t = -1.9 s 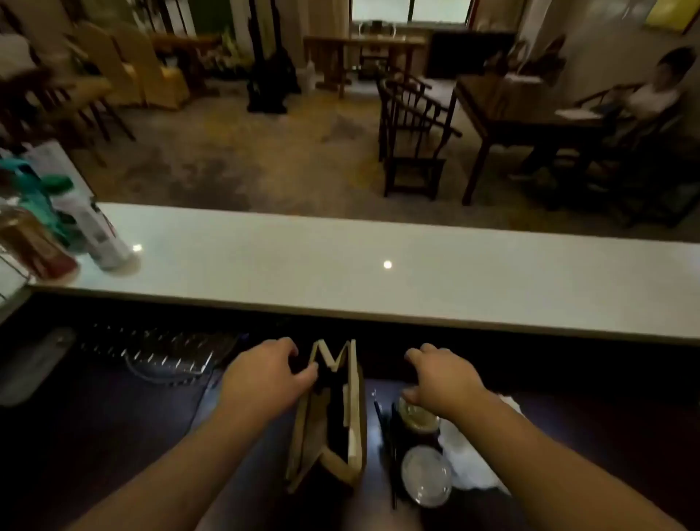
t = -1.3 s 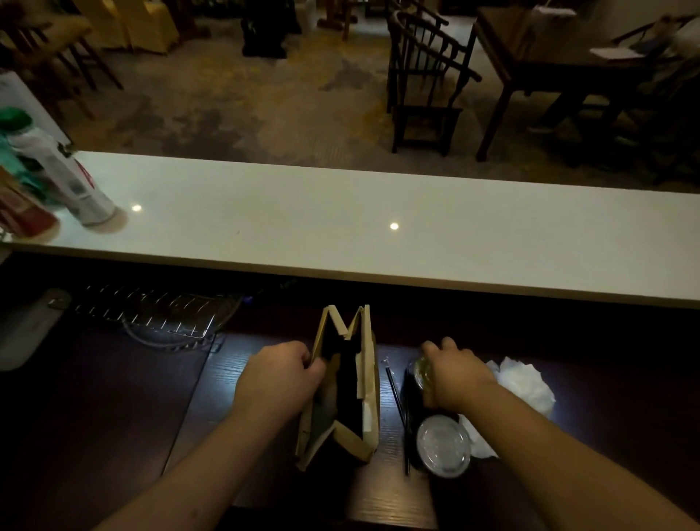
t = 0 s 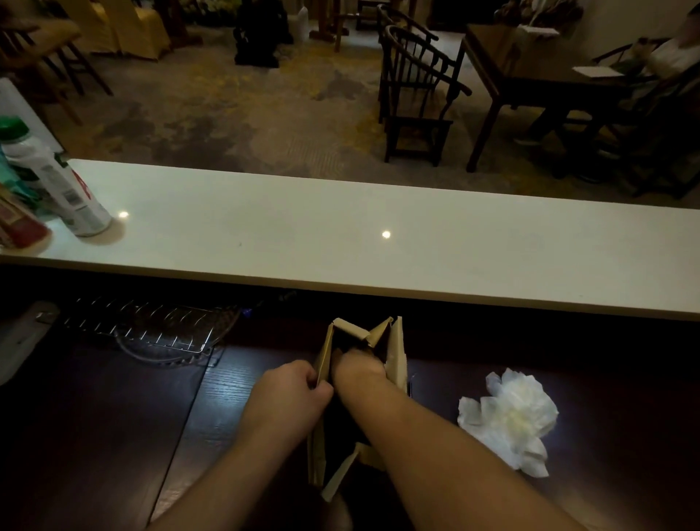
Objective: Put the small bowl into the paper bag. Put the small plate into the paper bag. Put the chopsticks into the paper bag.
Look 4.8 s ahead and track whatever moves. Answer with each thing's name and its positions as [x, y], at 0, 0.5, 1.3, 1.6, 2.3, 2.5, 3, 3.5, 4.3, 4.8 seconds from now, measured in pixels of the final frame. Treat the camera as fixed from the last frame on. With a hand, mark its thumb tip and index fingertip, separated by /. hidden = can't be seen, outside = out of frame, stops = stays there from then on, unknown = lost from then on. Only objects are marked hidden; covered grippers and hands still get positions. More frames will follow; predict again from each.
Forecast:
brown paper bag: [355, 407] [353, 421] [350, 408] [347, 423] [352, 405] [351, 408] [354, 410] [358, 410] [350, 412] [356, 411]
small round whitish plate: [451, 472] [451, 472] [454, 447] [359, 369] hidden hidden hidden [351, 440] stops
pair of black chopsticks: [411, 442] [411, 442] [411, 442] [411, 442] [411, 442] [411, 442] [411, 442] [410, 423] [345, 370] [336, 388]
left hand: [322, 382]/[310, 394] [323, 384]/[310, 393] [319, 391]/[309, 405] [319, 392]/[304, 404] [315, 395]/[304, 400] [311, 398]/[301, 403] [316, 392]/[303, 401] [323, 398]/[313, 408] [320, 390]/[303, 398] [321, 393]/[306, 402]
right hand: [345, 373]/[342, 358] [349, 373]/[348, 370] [451, 506]/[454, 418] [358, 433]/[360, 330] [345, 430]/[344, 399] [345, 427]/[351, 380] [336, 419]/[333, 407] [411, 460]/[422, 451] [344, 413]/[353, 406] [344, 442]/[349, 431]

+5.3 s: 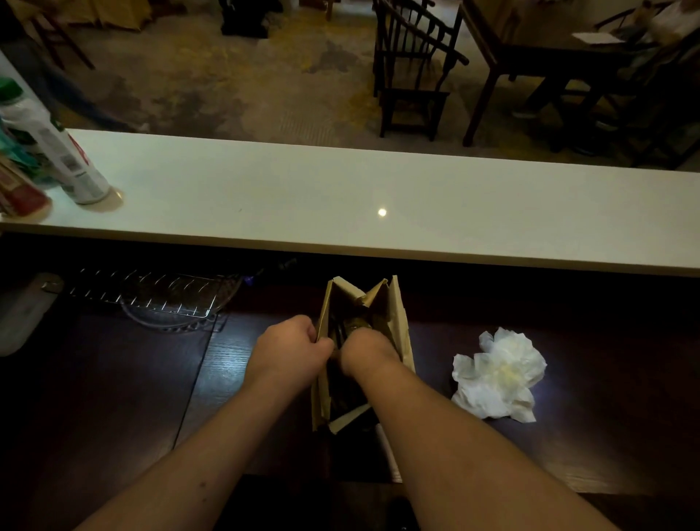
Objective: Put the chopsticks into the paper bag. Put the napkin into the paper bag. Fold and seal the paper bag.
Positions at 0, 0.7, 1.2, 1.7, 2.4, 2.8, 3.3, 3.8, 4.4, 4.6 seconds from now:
pair of black chopsticks: [341, 337] [348, 358] [348, 358] hidden hidden hidden hidden hidden hidden hidden
crumpled white napkin: [499, 374] [501, 374] [448, 316] [405, 332] [344, 354] [344, 354] hidden hidden hidden hidden
left hand: [324, 341]/[310, 348] [321, 339]/[313, 351] [325, 331]/[310, 342] [322, 328]/[309, 339] [308, 345]/[293, 354] [333, 352]/[316, 305] [300, 345]/[296, 346] [285, 342]/[302, 330] [310, 327]/[311, 324] [310, 322]/[308, 327]
right hand: [350, 359]/[356, 356] [485, 395]/[498, 341] [450, 305]/[456, 301] [341, 360]/[336, 335] [391, 308]/[394, 300] [409, 354]/[423, 335] [402, 342]/[404, 340] [405, 333]/[393, 320] [415, 341]/[403, 344] [409, 332]/[405, 323]

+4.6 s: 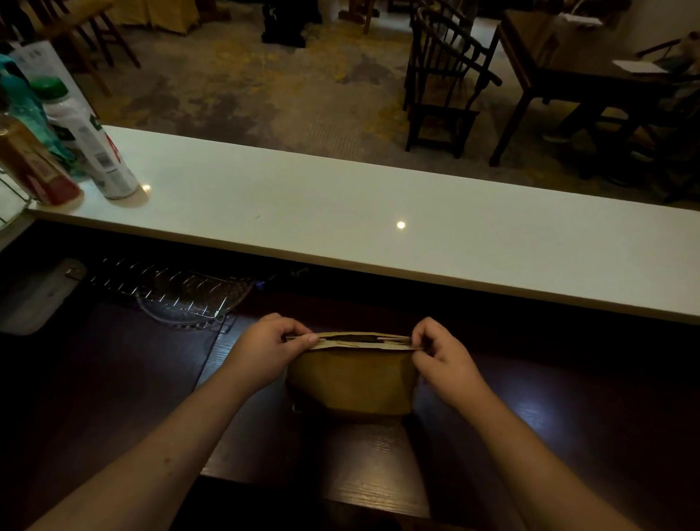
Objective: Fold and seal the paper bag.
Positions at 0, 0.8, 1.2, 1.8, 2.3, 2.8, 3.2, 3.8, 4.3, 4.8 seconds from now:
brown paper bag: [352, 374] [351, 385] [352, 390] [351, 393] [347, 390] [346, 390] [350, 393] stops
left hand: [314, 337]/[313, 342] [343, 346]/[339, 339] [337, 356]/[330, 354] [342, 352]/[333, 350] [327, 352]/[319, 343] [342, 350]/[339, 337] [345, 349]/[335, 346] [334, 362]/[316, 353] [320, 356]/[301, 349] [308, 356]/[305, 351]
right hand: [414, 357]/[411, 349] [368, 347]/[370, 350] [359, 356]/[360, 353] [351, 358]/[355, 352] [361, 354]/[365, 355] [364, 361]/[364, 361] [351, 355]/[354, 347] [367, 361]/[372, 358] [392, 358]/[401, 359] [413, 370]/[430, 375]

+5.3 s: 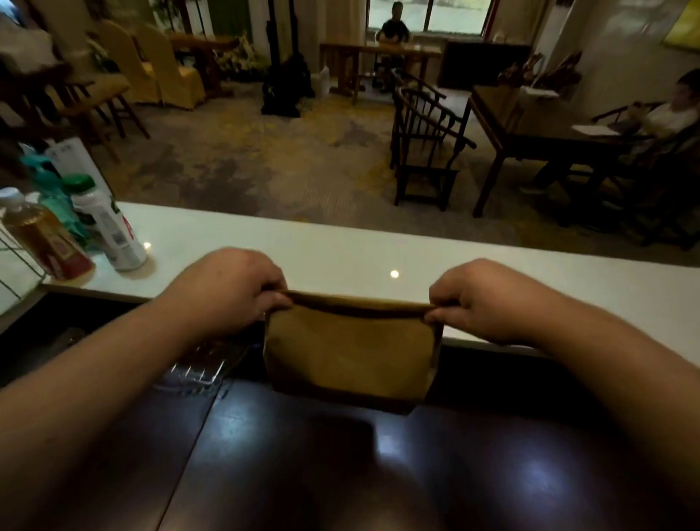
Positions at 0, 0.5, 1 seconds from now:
brown paper bag: [352, 350] [375, 245] [375, 247]
left hand: [289, 300]/[280, 295] [329, 203]/[320, 204] [334, 201]/[321, 206]
right hand: [429, 318]/[451, 319] [435, 217]/[444, 221] [427, 214]/[435, 215]

